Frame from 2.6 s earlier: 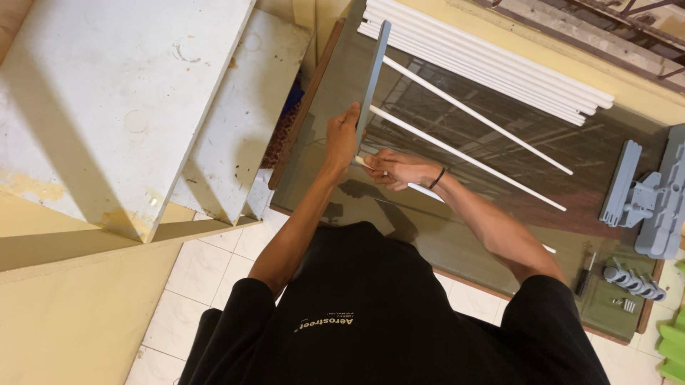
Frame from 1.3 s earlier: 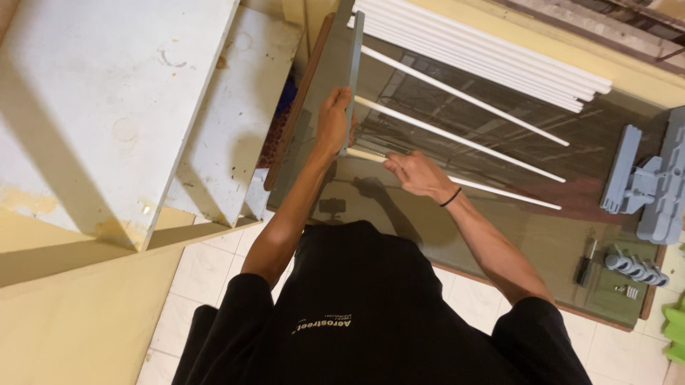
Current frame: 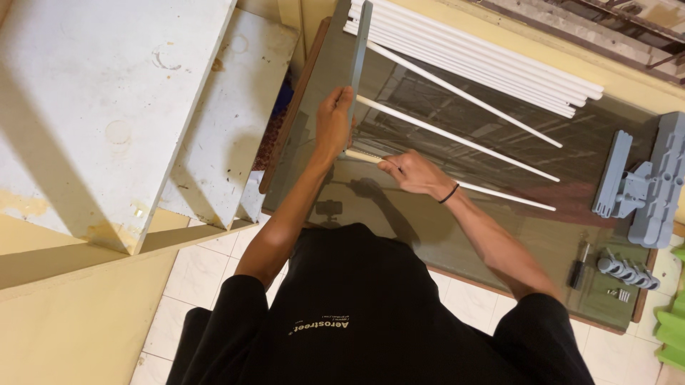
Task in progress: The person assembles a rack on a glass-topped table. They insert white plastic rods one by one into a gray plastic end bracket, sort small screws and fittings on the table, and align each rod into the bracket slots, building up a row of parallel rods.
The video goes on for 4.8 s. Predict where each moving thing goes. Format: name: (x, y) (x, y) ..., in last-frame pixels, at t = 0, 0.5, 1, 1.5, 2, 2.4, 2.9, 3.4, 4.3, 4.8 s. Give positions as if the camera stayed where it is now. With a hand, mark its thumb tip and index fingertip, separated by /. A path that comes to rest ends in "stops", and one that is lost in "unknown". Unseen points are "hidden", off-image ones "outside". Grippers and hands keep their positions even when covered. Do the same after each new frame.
gray plastic end bracket: (355, 77) (356, 75) (360, 73) (360, 73) (358, 73) (358, 74) (361, 81) (364, 75) (364, 91) (367, 91)
white plastic rod: (457, 139) (454, 142) (457, 140) (457, 143) (457, 139) (458, 140) (462, 144) (464, 142) (465, 149) (468, 150)
white plastic rod: (463, 94) (462, 97) (465, 94) (465, 96) (463, 94) (466, 96) (469, 99) (472, 98) (473, 109) (475, 108)
left hand: (347, 87)/(358, 95) (347, 87)/(355, 94) (350, 86)/(357, 91) (349, 85)/(358, 93) (348, 85)/(359, 93) (349, 86)/(359, 93) (351, 87)/(362, 95) (354, 85)/(362, 90) (356, 95)/(363, 101) (358, 97)/(367, 106)
right hand: (380, 162)/(390, 173) (376, 165)/(383, 172) (374, 164)/(392, 169) (376, 167)/(388, 178) (377, 167)/(391, 179) (379, 166)/(394, 173) (384, 161)/(411, 178) (380, 165)/(393, 171) (381, 161)/(395, 181) (378, 164)/(381, 167)

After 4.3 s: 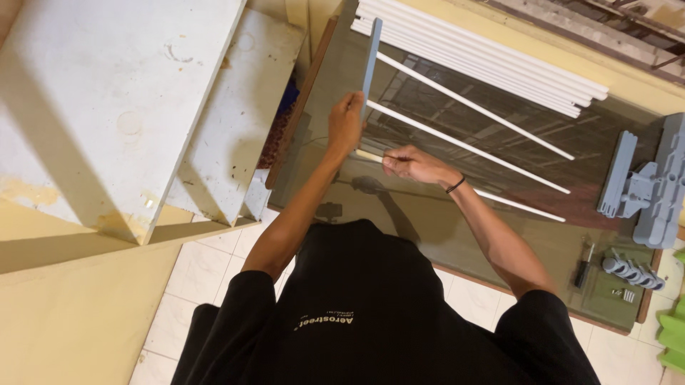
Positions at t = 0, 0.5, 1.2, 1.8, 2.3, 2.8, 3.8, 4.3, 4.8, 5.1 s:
gray plastic end bracket: (367, 88) (370, 87) (368, 83) (367, 82) (367, 84) (367, 83) (370, 92) (364, 99) (329, 113) (322, 113)
white plastic rod: (460, 186) (463, 183) (460, 185) (459, 184) (461, 182) (461, 181) (465, 189) (460, 195) (444, 186) (435, 181)
white plastic rod: (468, 147) (470, 147) (468, 146) (467, 143) (468, 144) (469, 142) (482, 145) (467, 154) (452, 153) (439, 152)
white plastic rod: (475, 106) (478, 105) (476, 103) (474, 98) (475, 99) (476, 98) (480, 95) (472, 108) (453, 116) (444, 118)
left hand: (359, 92)/(365, 98) (361, 94)/(369, 103) (353, 92)/(365, 106) (353, 91)/(364, 103) (354, 89)/(366, 103) (352, 92)/(363, 107) (363, 104)/(368, 118) (363, 98)/(362, 103) (340, 115)/(332, 107) (326, 130)/(318, 104)
right hand: (383, 158)/(397, 178) (380, 161)/(383, 164) (376, 160)/(381, 168) (373, 161)/(385, 164) (375, 157)/(377, 160) (372, 160)/(384, 162) (393, 125)/(396, 120) (384, 129)/(395, 133) (390, 143)/(395, 130) (408, 172)/(416, 165)

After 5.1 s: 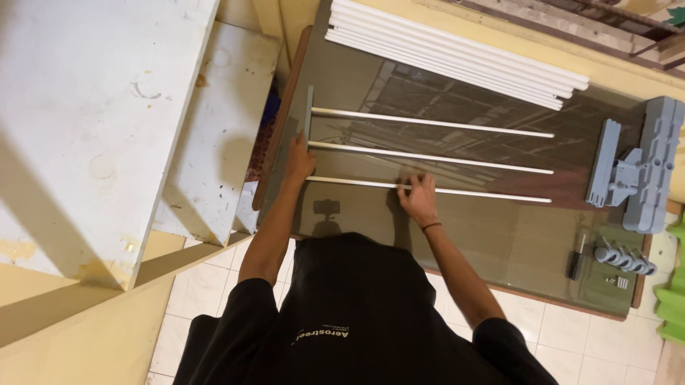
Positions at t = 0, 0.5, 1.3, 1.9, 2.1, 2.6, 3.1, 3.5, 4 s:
gray plastic end bracket: (306, 135) (308, 122) (299, 105) (304, 110) stops
white plastic rod: (429, 189) (426, 188) (414, 179) (415, 186) stops
white plastic rod: (430, 158) (429, 154) (417, 150) (423, 158) stops
left hand: (312, 151)/(301, 127) (309, 144)/(302, 120) (300, 128)/(295, 106) (339, 179)/(342, 163) (337, 174)/(342, 157) (327, 213)/(331, 189) (345, 262)/(349, 242) (379, 266)/(371, 252) (435, 309)/(445, 306)
right hand: (400, 186)/(407, 178) (400, 186)/(400, 179) (407, 182)/(421, 157) (404, 202)/(414, 183) (403, 208)/(416, 190) (399, 266)/(407, 253) (398, 323)/(406, 312) (442, 355)/(447, 344) (489, 373)/(493, 363)

